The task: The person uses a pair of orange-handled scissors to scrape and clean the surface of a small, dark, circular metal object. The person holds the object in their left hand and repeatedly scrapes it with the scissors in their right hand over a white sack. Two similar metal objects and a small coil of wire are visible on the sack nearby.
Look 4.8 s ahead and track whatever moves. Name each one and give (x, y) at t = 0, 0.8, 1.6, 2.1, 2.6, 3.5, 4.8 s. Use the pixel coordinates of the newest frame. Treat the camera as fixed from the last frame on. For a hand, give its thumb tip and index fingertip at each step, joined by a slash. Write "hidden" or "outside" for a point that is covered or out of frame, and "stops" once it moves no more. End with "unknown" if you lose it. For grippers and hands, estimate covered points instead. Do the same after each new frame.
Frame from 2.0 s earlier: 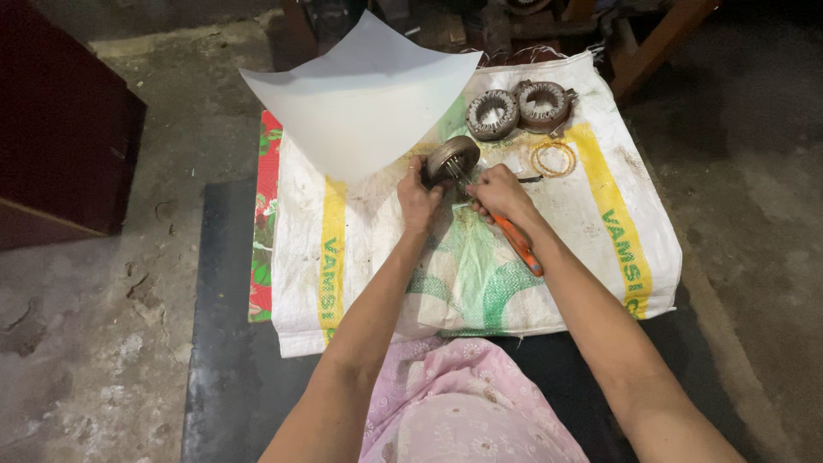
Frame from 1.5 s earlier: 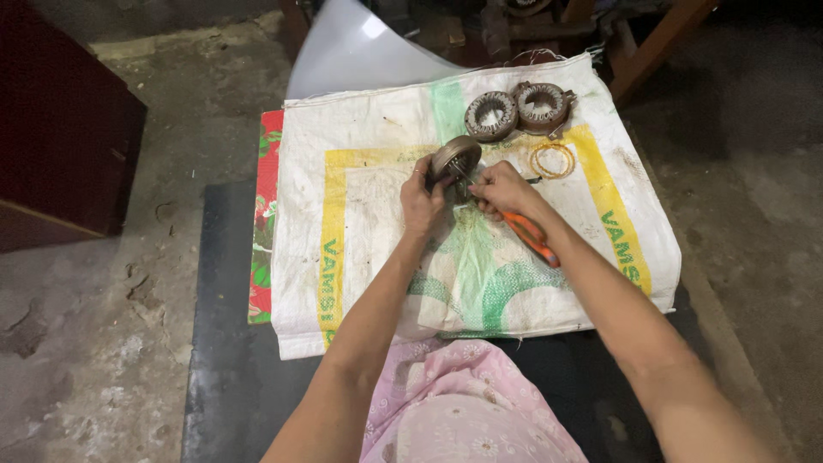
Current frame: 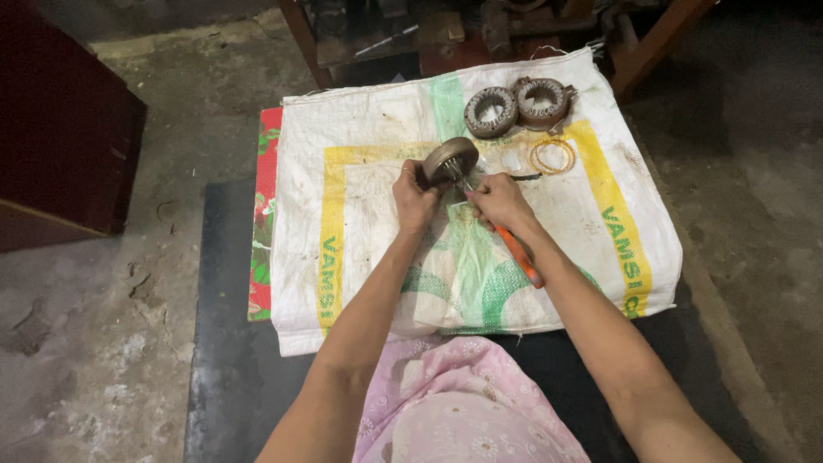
orange-handled scissors: (504, 234) (503, 225) (518, 238) (512, 238) (502, 224) (519, 244) (494, 227)
left hand: (446, 182)/(428, 171) (444, 184)/(429, 148) (441, 173)/(431, 160) (443, 173)/(432, 159) (437, 169)/(431, 159) stops
right hand: (468, 193)/(477, 205) (465, 188)/(473, 202) (480, 196)/(489, 208) (477, 197)/(487, 208) (469, 186)/(481, 189) (484, 203)/(499, 216) (466, 190)/(469, 188)

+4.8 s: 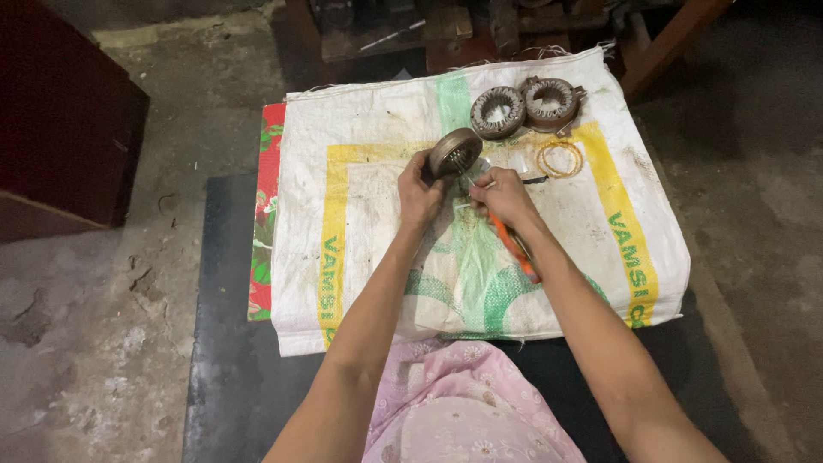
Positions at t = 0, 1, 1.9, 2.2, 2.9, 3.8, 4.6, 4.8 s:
orange-handled scissors: (500, 228) (499, 217) (495, 222) (502, 238) (504, 221) (513, 208) (512, 243) (505, 228)

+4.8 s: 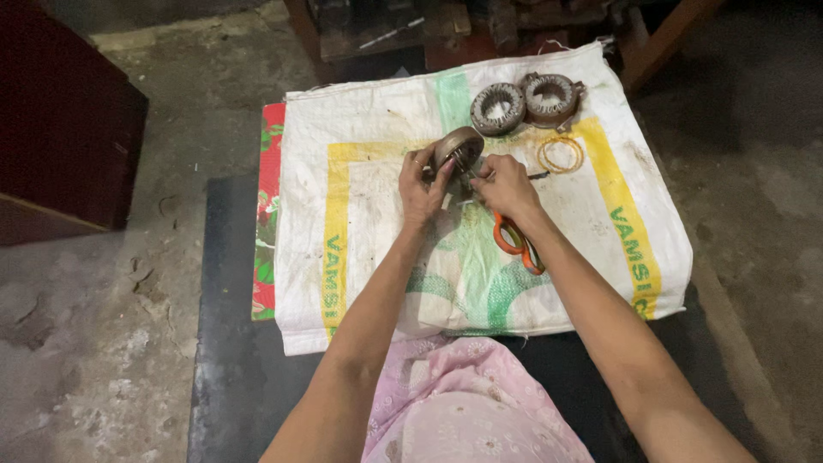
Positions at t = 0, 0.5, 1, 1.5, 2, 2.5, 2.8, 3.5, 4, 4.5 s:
orange-handled scissors: (505, 225) (493, 228) (491, 232) (510, 244) (515, 228) (506, 216) (505, 217) (504, 225) (520, 211) (515, 217)
right hand: (474, 182)/(483, 181) (466, 178)/(475, 173) (468, 186)/(471, 181) (472, 200)/(483, 193) (486, 190)/(491, 194) (476, 179)/(479, 186) stops

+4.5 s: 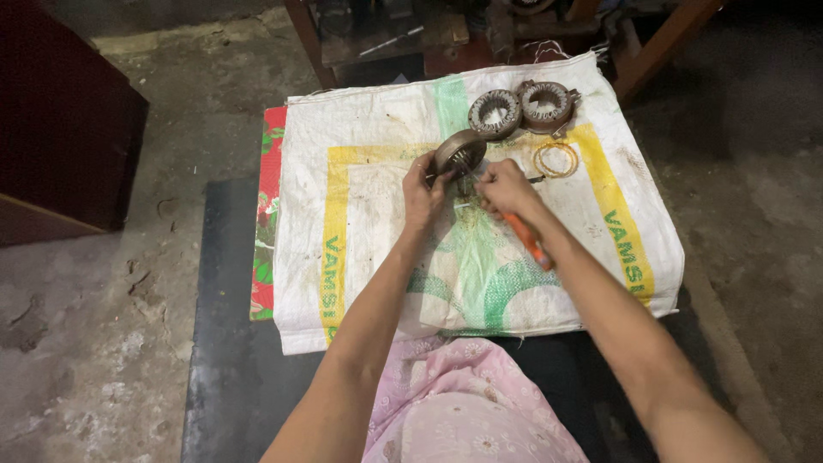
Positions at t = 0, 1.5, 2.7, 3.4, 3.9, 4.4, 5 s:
orange-handled scissors: (513, 221) (500, 220) (510, 225) (513, 227) (515, 246) (507, 235) (508, 237)

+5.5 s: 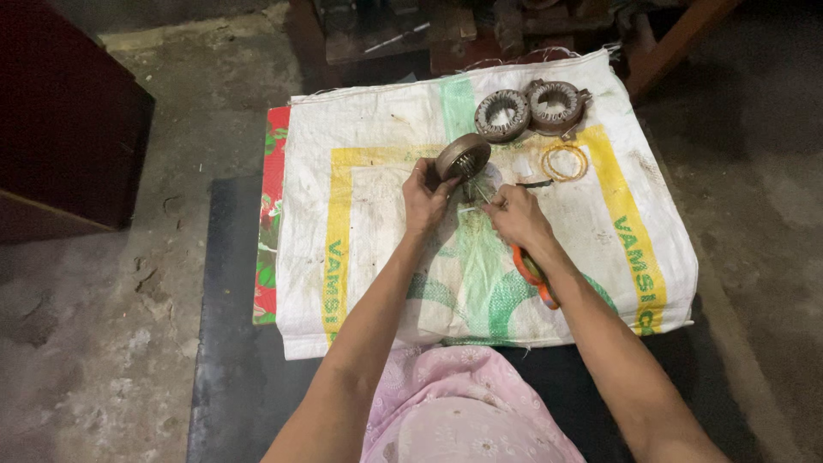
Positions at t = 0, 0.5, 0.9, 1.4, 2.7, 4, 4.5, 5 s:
orange-handled scissors: (519, 252) (513, 240) (509, 228) (514, 224) (516, 226) (501, 234) (513, 242) (516, 227)
right hand: (485, 206)/(496, 212) (482, 200)/(491, 206) (476, 191)/(485, 201) (478, 187)/(490, 198) (480, 190)/(489, 199) (472, 188)/(484, 203) (479, 200)/(492, 217) (480, 187)/(488, 196)

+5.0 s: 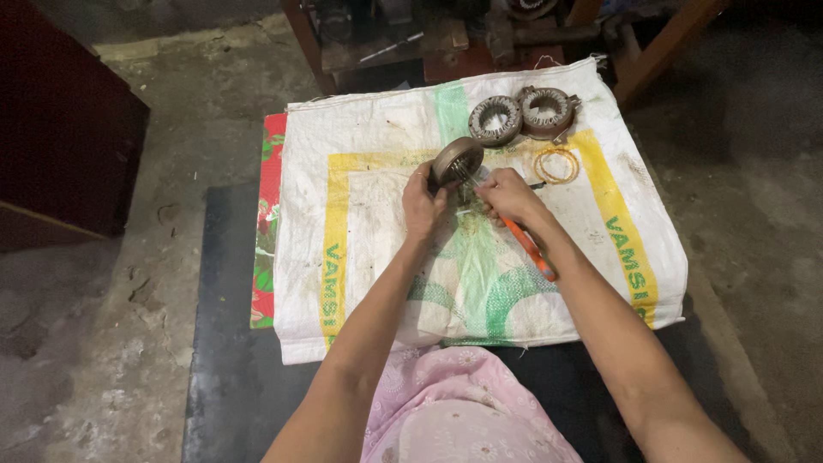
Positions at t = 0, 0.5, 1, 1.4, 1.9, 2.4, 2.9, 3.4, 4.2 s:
orange-handled scissors: (513, 228) (517, 222) (518, 220) (528, 221) (516, 236) (520, 217) (515, 216) (529, 235) (530, 244)
left hand: (447, 184)/(436, 163) (446, 188)/(434, 162) (447, 192)/(447, 163) (447, 188)/(441, 165) (448, 183)/(438, 153) (449, 187)/(439, 152) (451, 183)/(439, 154) (448, 189)/(437, 167) (446, 173)/(443, 144)
right hand: (477, 188)/(485, 198) (477, 183)/(486, 197) (476, 185)/(487, 194) (481, 195)/(492, 189) (479, 197)/(490, 192) (480, 179)/(491, 185) (477, 179)/(484, 188) (494, 196)/(506, 202) (507, 201)/(517, 198)

